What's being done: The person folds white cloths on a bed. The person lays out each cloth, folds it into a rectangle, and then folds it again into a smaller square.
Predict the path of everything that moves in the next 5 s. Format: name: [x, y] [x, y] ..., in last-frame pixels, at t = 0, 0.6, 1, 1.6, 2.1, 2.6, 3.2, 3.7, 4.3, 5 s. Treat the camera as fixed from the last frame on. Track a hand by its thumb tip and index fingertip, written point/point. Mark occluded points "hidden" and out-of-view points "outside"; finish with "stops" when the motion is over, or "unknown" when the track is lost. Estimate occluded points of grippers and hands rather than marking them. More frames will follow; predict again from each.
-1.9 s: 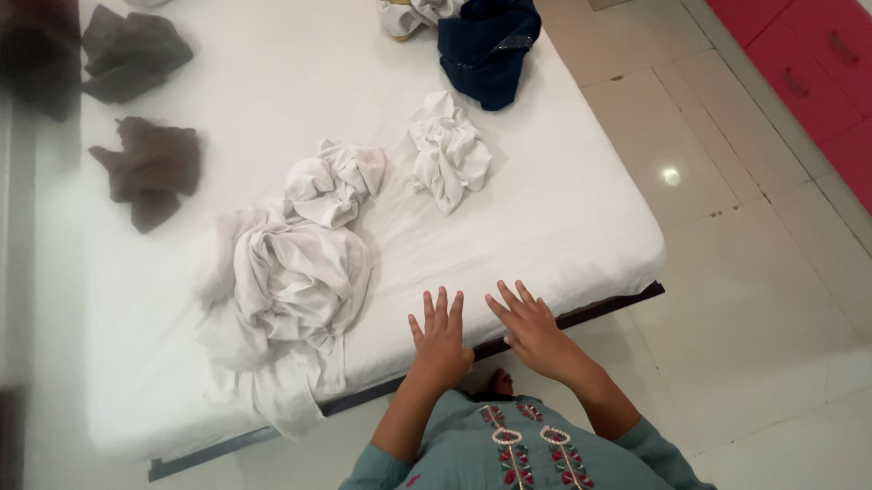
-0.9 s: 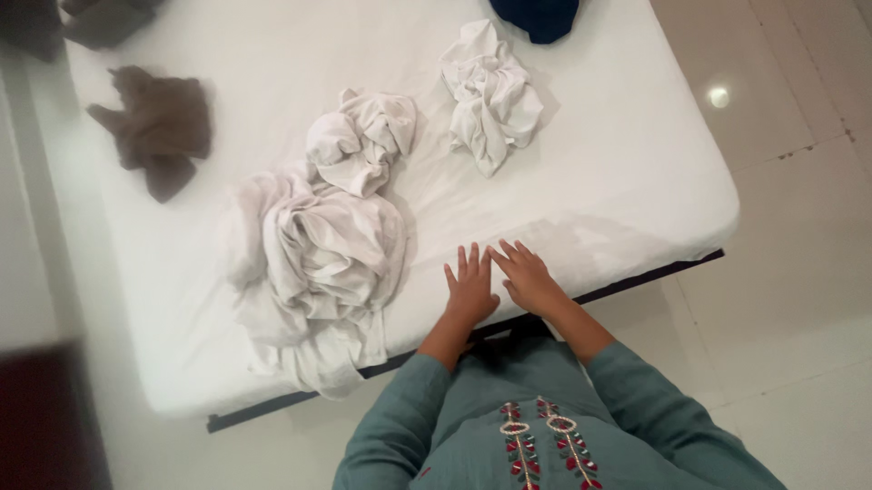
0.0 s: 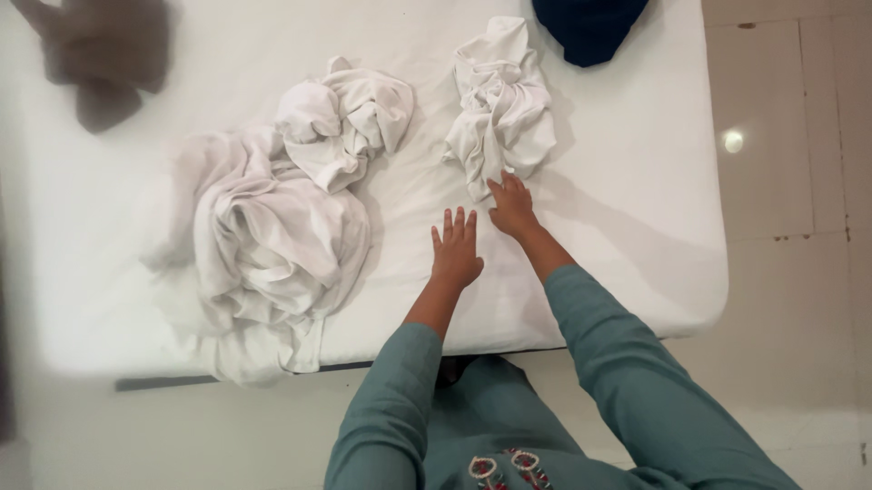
white pillowcase: [501, 109] [496, 117] [479, 186] [435, 283] [398, 347] [340, 374] [314, 415] [333, 409] [439, 411] [592, 406]
left hand: [474, 260]/[471, 212] [470, 290]/[452, 245] [468, 344]/[440, 297] [378, 376]/[382, 363] [328, 457]/[334, 441] outside outside outside [225, 461]/[222, 460] [327, 391]/[325, 363]
right hand: [492, 211]/[488, 178] [476, 226]/[474, 204] [463, 322]/[453, 298] [428, 373]/[421, 343] [397, 369]/[403, 340] [392, 363]/[387, 348] [333, 402]/[339, 359] [443, 342]/[448, 346] [629, 425]/[636, 409] outside

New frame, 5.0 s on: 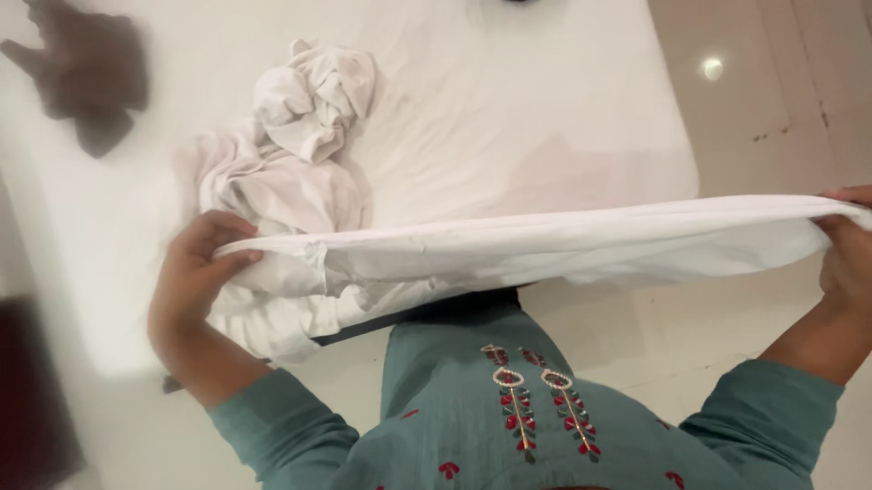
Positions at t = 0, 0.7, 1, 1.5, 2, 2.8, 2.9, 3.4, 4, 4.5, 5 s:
white pillowcase: [525, 248] [513, 168] [514, 174] [512, 185] [510, 190] [520, 202] [520, 204] [510, 208] [508, 199] stops
left hand: [258, 256]/[250, 230] [370, 127]/[364, 120] [362, 132]/[358, 127] [447, 250]/[430, 241] [456, 277]/[452, 278] [439, 300]/[430, 300] [442, 299]/[433, 300] [438, 294]/[427, 294] [440, 317]/[434, 313] stops
right hand: [815, 209]/[831, 199] [649, 69]/[653, 60] [650, 78]/[651, 58] [637, 206]/[659, 194] [632, 251]/[633, 249] [663, 252]/[671, 250] [662, 255]/[670, 253] [586, 180]/[583, 176] [443, 203]/[437, 206] [414, 183]/[413, 183] [421, 168]/[414, 162]

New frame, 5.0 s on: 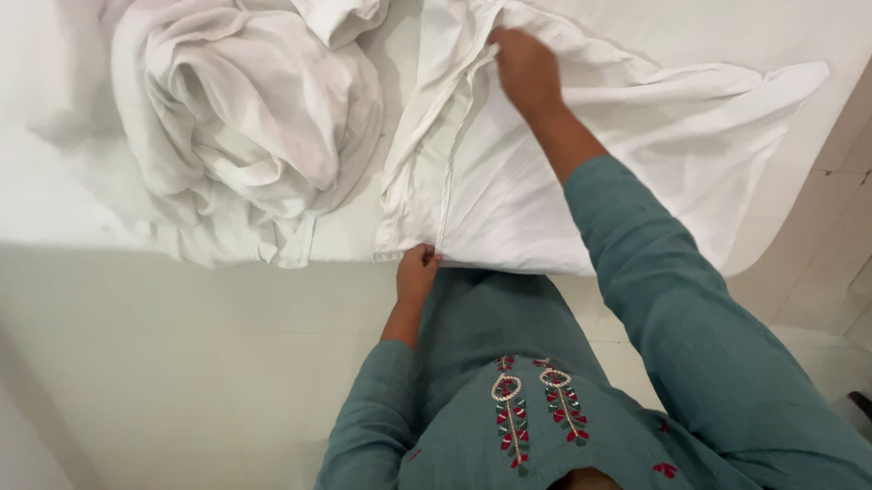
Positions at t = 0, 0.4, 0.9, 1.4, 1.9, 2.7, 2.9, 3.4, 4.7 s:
white pillowcase: [589, 144] [578, 140] [576, 159] [568, 150] [585, 131] [605, 140] [586, 147] [593, 142] [562, 143]
left hand: [439, 255]/[432, 254] [437, 252]/[431, 253] [446, 255]/[434, 255] [495, 53]/[484, 40] outside [475, 226]/[456, 209] [468, 261]/[450, 238] [381, 255]/[350, 237] [366, 239]/[354, 218]
right hand: [497, 56]/[492, 43] [555, 19]/[562, 13] [684, 18]/[687, 7] [789, 55]/[802, 40] [805, 43]/[811, 44] [759, 239]/[777, 245] [730, 251]/[736, 254] [685, 297]/[705, 305] [418, 264]/[417, 257]

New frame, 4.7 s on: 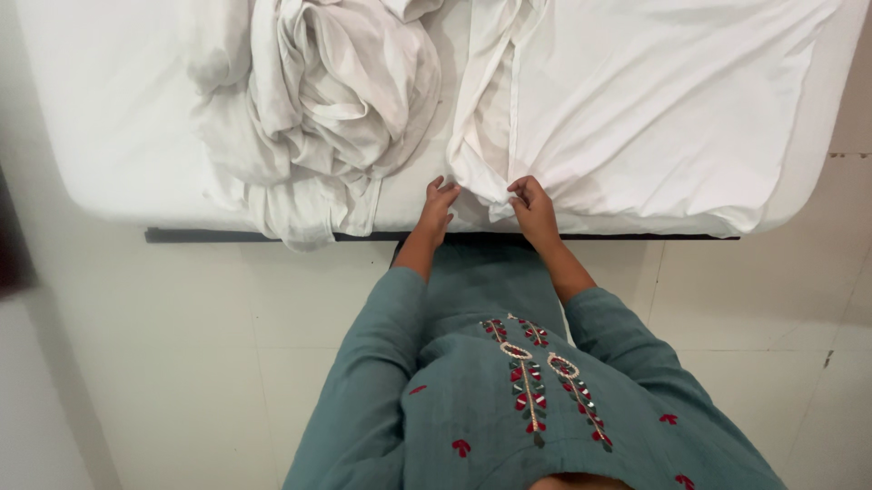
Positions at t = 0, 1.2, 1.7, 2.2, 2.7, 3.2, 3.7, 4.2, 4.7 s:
white pillowcase: [638, 93] [651, 100] [648, 100] [641, 104] [637, 106] [642, 111] [641, 112] [641, 109] [651, 91]
left hand: [459, 188]/[442, 178] [497, 195]/[487, 185] [492, 195]/[496, 179] [489, 198]/[488, 201] [496, 193]/[491, 196] [493, 198]/[484, 207] [482, 199]/[479, 205] [479, 199]/[473, 212] [483, 207]/[474, 212]
right hand: [511, 200]/[512, 192] [510, 194]/[516, 161] [508, 196]/[506, 184] [510, 197]/[505, 185] [517, 195]/[510, 176] [513, 202]/[521, 199] [516, 201]/[525, 195] [504, 215]/[500, 199] [505, 215]/[502, 196]

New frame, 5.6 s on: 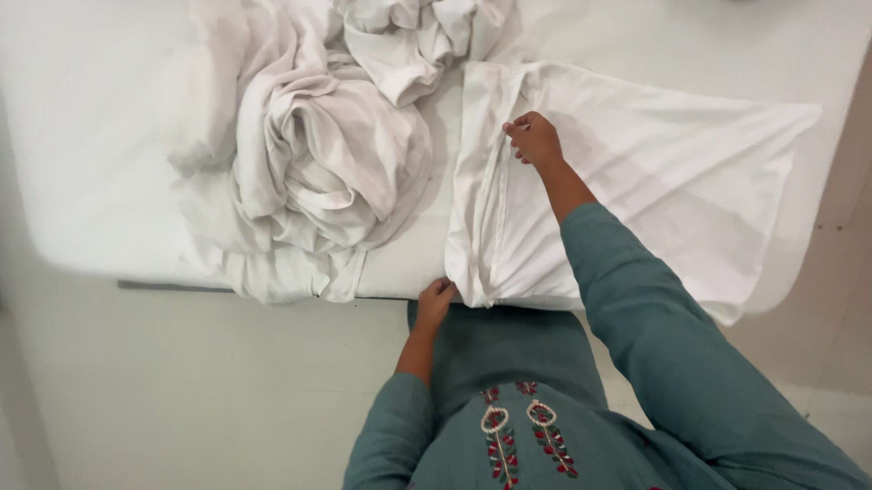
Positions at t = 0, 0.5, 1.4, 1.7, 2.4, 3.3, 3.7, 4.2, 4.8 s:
white pillowcase: [627, 199] [598, 180] [598, 204] [611, 210] [618, 232] [645, 237] [612, 219] [618, 219] [602, 222]
left hand: [455, 284]/[451, 281] [442, 280]/[442, 281] [450, 290]/[442, 295] [464, 295]/[451, 296] [474, 318]/[461, 304] [476, 212]/[470, 204] [475, 153]/[467, 148] [493, 145]/[461, 136] [446, 245]/[432, 246]
right hand: [506, 126]/[515, 127] [509, 111]/[515, 111] [647, 217]/[656, 209] [724, 363]/[737, 364] [723, 345]/[726, 342] [806, 283]/[823, 286] [774, 221]/[776, 216] [774, 216]/[780, 212] [731, 303]/[736, 297]

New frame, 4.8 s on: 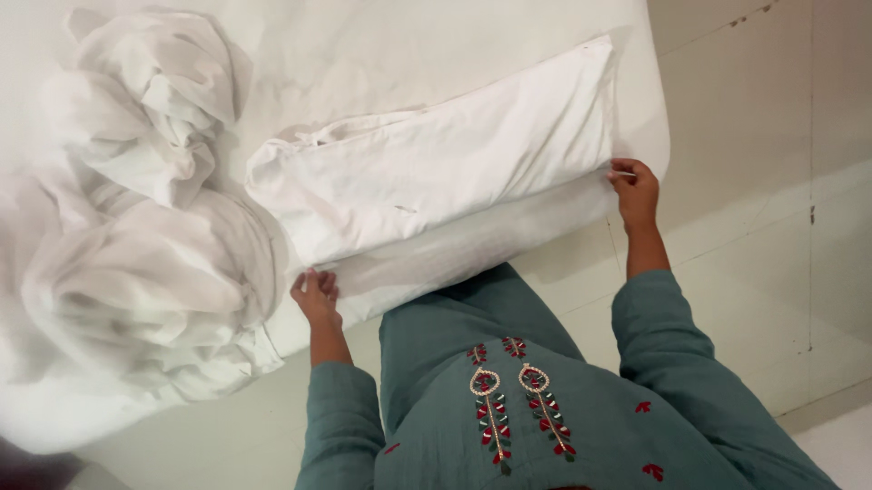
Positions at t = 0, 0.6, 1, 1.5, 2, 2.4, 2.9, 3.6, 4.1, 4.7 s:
white pillowcase: [443, 163] [440, 173] [437, 175] [442, 186] [450, 173] [423, 154] stops
left hand: [310, 270]/[305, 274] [289, 270]/[287, 273] [286, 271]/[272, 274] [289, 210]/[263, 185] [270, 182]/[267, 183] [389, 200]/[372, 176] [439, 165]/[431, 133] [352, 172]/[330, 145] [338, 176]/[314, 147] [293, 254]/[294, 260]
right hand: [612, 173]/[615, 163] [637, 171]/[638, 171] [607, 166]/[620, 155] [588, 100]/[585, 77] [623, 72]/[614, 65] [552, 128]/[551, 106] [426, 176]/[424, 144] [499, 120]/[518, 77] [514, 111]/[532, 69] [406, 242]/[398, 221]

